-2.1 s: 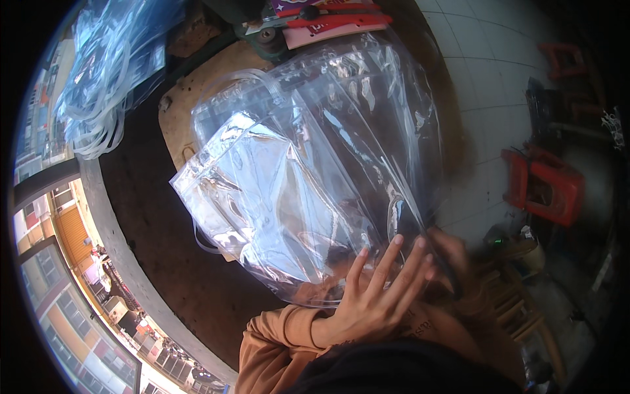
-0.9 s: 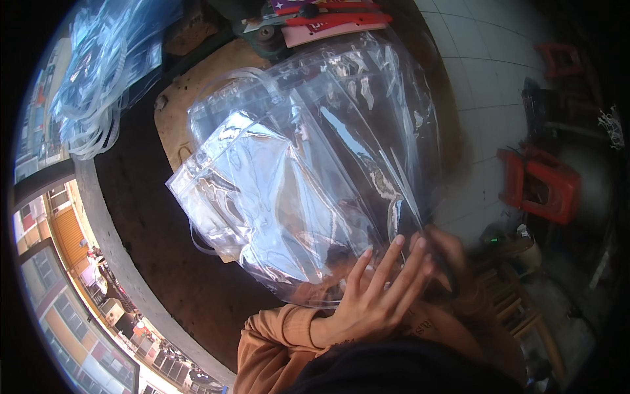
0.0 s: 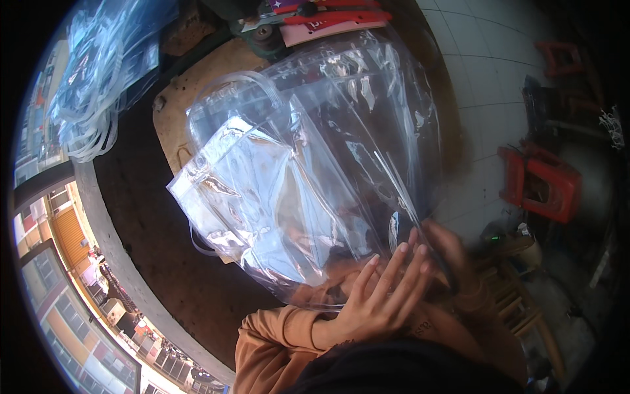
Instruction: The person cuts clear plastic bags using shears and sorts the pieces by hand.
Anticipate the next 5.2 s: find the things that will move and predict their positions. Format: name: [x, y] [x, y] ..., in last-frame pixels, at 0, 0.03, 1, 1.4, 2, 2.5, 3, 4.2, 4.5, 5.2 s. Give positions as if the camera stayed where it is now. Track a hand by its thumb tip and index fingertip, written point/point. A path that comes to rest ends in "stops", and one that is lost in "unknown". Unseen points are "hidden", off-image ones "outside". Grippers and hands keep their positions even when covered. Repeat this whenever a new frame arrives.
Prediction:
black-handled metal shears: [417, 221] [417, 220] [417, 221] [417, 214] [415, 211] [416, 211] [413, 208] [413, 203] [412, 203] [465, 183]
left hand: [410, 290]/[418, 270] [410, 290]/[418, 271] [410, 291]/[427, 270] [411, 291]/[428, 270] [410, 292]/[430, 271] [411, 293]/[432, 271] [411, 295]/[433, 272] [410, 295]/[431, 271] [409, 296]/[429, 270] [412, 298]/[434, 273]
right hand: [414, 265]/[415, 237] [413, 264]/[414, 237] [415, 262]/[414, 238] [414, 259]/[413, 233] [417, 260]/[413, 232] [414, 257]/[413, 231] [415, 258]/[413, 229] [412, 243]/[410, 225] [413, 247]/[409, 225] [454, 213]/[454, 190]

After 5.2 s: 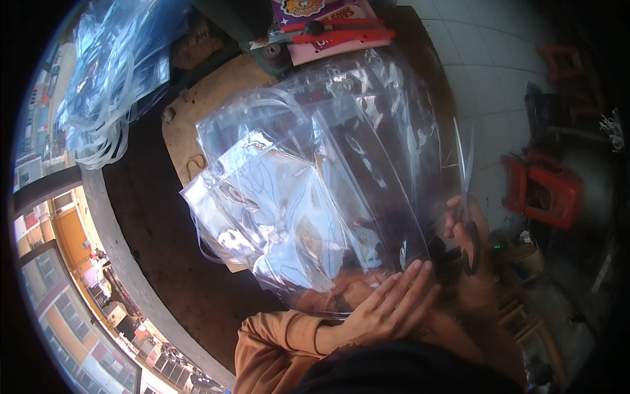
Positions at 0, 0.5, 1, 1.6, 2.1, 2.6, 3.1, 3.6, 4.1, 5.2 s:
black-handled metal shears: [465, 197] [459, 172] [406, 167] stops
clear plastic bag with handles: [311, 209] [313, 192] [292, 203] [309, 189] [315, 190] [330, 172] [351, 190] [365, 185] [369, 186] [373, 179]
left hand: [413, 307]/[434, 283] [400, 308]/[423, 302] [373, 318]/[376, 341] [401, 305]/[420, 304] [407, 304]/[428, 277] [289, 253]/[256, 229] [361, 282]/[341, 222] [394, 276]/[380, 236] [389, 270]/[375, 233] [366, 258]/[357, 245]
right hand: [454, 226]/[455, 203] [456, 206]/[469, 176] [406, 280]/[387, 254] [407, 256]/[403, 208] [421, 222]/[414, 194] [445, 188]/[455, 164] [347, 314]/[374, 269] [380, 307]/[389, 268] [405, 272]/[394, 261] [413, 242]/[402, 245]

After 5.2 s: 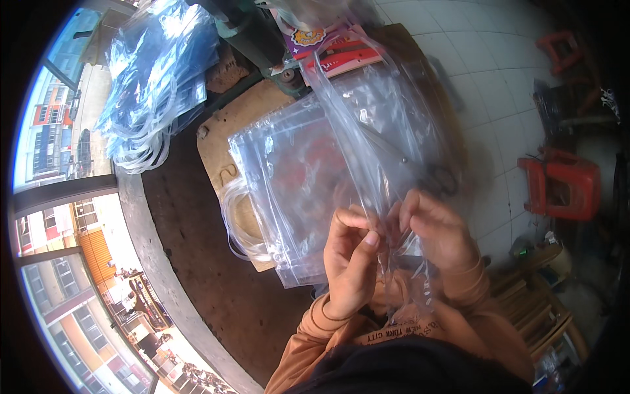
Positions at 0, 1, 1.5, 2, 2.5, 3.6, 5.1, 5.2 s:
clear plastic bag with handles: [372, 167] [189, 266] [281, 202] [280, 182] [272, 187] [284, 191] stops
left hand: [373, 236]/[363, 224] [226, 367]/[197, 344] [346, 246]/[354, 212] [348, 239]/[372, 219] [343, 235]/[357, 227] [342, 252]/[341, 263] [377, 286]/[368, 255] [381, 286]/[370, 255]
right hand: [414, 220]/[406, 225] [348, 314]/[342, 304] [367, 236]/[363, 209] [381, 215]/[376, 202] [377, 242]/[375, 228] [380, 230]/[376, 229] [373, 219]/[378, 229] [374, 217]/[379, 229]

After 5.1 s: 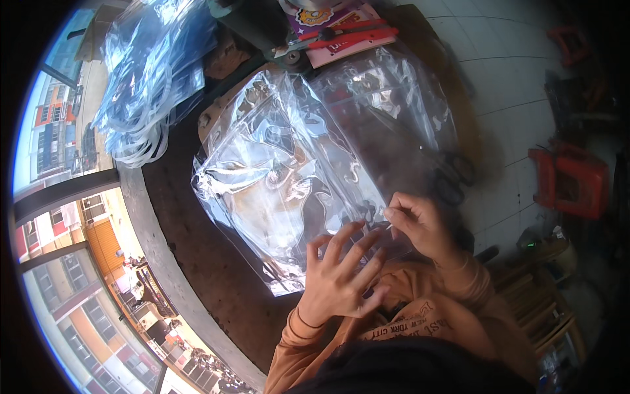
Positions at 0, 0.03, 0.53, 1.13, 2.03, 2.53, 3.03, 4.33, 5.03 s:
black-handled metal shears: [423, 151] [423, 151] [423, 151] [428, 155] [426, 232] [427, 232] [425, 230] [422, 226] [419, 225]
clear plastic bag with handles: [290, 182] [289, 184] [299, 185] [301, 185] [307, 190] stops
left hand: [387, 283]/[378, 250] [391, 282]/[381, 250] [387, 247]/[399, 227] [386, 255]/[398, 235] [391, 262]/[416, 245] [392, 264]/[418, 245] [392, 265]/[415, 242] [392, 267]/[418, 250] [391, 277]/[415, 258]
right hand: [384, 213]/[390, 222] [386, 211]/[391, 223] [427, 180]/[428, 180] [449, 196]/[450, 159] [433, 280]/[426, 252] [438, 278]/[427, 253] [430, 285]/[427, 253] [428, 281]/[423, 247] [429, 280]/[423, 250]

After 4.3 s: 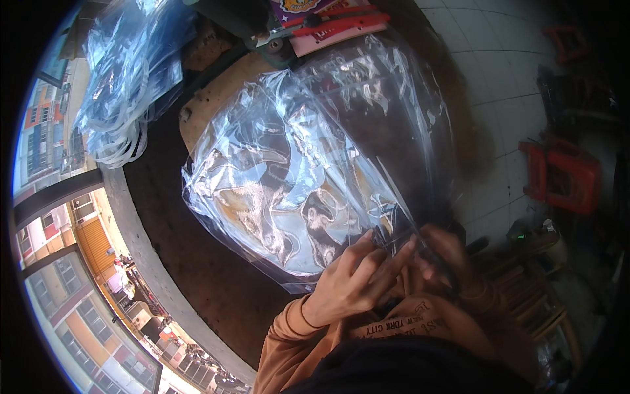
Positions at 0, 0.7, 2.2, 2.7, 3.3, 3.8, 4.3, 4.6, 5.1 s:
black-handled metal shears: [413, 223] [410, 221] [411, 219] [430, 176] [400, 161] stops
clear plastic bag with handles: [293, 183] [295, 185] [297, 186] [288, 182] [301, 190] [307, 191] [326, 200] [321, 196] [323, 196]
left hand: [382, 264]/[409, 247] [380, 274]/[406, 255] [384, 281]/[409, 265] [375, 293]/[374, 274] [375, 309]/[388, 297] [378, 303]/[397, 300] [388, 322]/[403, 324] [391, 314]/[407, 319] [390, 308]/[410, 319]
right hand: [419, 279]/[414, 243] [420, 278]/[414, 246] [417, 272]/[413, 242] [425, 228]/[444, 185] [405, 248]/[402, 241] [415, 242]/[413, 232] [448, 76]/[452, 71] [508, 103]/[518, 98] [426, 230]/[429, 220]

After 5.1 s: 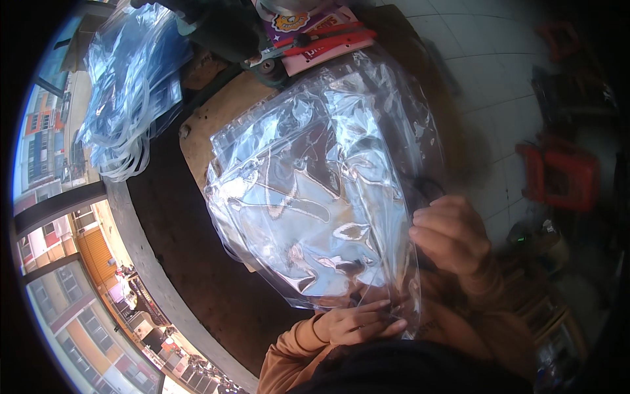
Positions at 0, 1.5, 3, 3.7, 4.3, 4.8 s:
black-handled metal shears: [411, 174] [411, 174] [411, 174] [411, 174] [391, 171] [418, 185]
clear plastic bag with handles: [317, 209] [326, 200] [327, 219] [329, 223] [320, 196] [313, 197]
left hand: [386, 314]/[404, 324] [390, 312]/[404, 318] [355, 160]/[361, 137] [336, 148]/[343, 141] [295, 115]/[307, 108] [311, 107]/[315, 100]
right hand: [415, 239]/[416, 229] [445, 177]/[438, 161] [407, 210]/[395, 178] [393, 207]/[391, 196] [396, 214]/[406, 179] [425, 227]/[427, 187]

